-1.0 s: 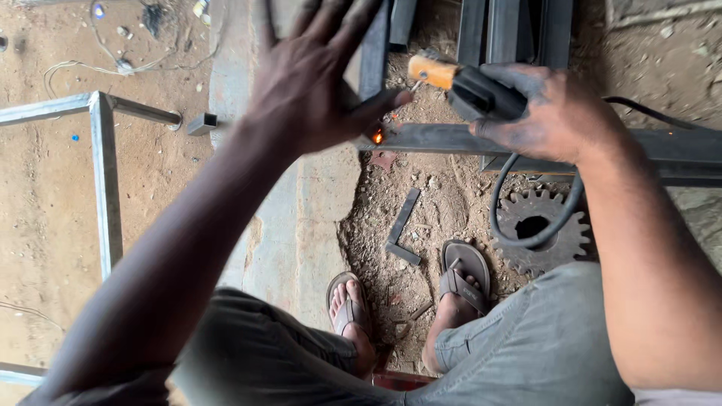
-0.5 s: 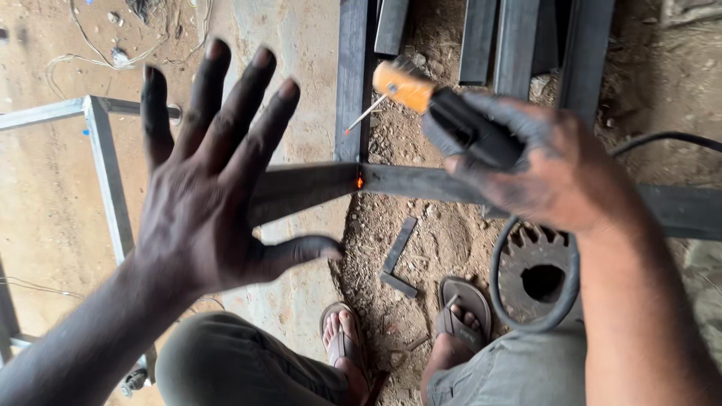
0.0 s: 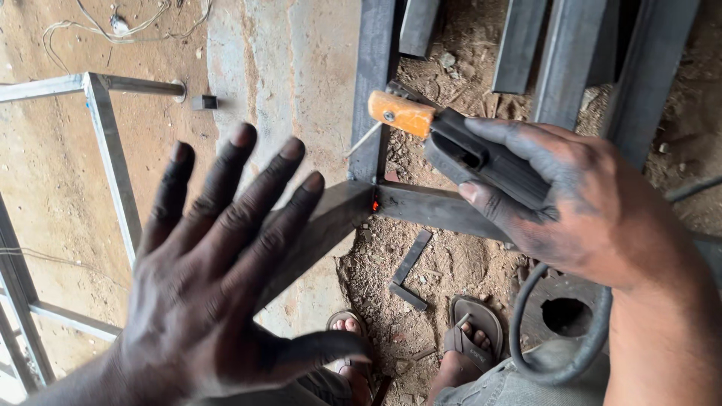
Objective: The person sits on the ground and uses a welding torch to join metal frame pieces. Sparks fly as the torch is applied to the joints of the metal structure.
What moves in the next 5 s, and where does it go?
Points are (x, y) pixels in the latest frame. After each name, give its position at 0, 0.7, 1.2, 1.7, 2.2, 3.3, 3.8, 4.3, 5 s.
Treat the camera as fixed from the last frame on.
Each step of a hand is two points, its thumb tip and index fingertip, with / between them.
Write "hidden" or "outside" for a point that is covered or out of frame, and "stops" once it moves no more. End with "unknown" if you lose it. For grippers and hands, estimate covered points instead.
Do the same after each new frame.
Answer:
orange and black welding electrode holder: (457, 143) (463, 142) (451, 143) (458, 145) (459, 145) (466, 149) (478, 145) stops
left hand: (356, 357)/(305, 178) (358, 325)/(338, 199) (362, 313)/(333, 193) (369, 320)/(339, 191) (367, 321)/(338, 193) (376, 321)/(350, 193) (376, 312)/(335, 185) (376, 316)/(353, 189) (374, 314)/(342, 187)
right hand: (474, 214)/(490, 132) (475, 195)/(475, 140) (469, 185)/(467, 135) (471, 183)/(479, 132) (470, 186)/(479, 138) (480, 194)/(480, 143) (494, 187)/(492, 141) (491, 188)/(496, 140) (494, 191)/(498, 144)

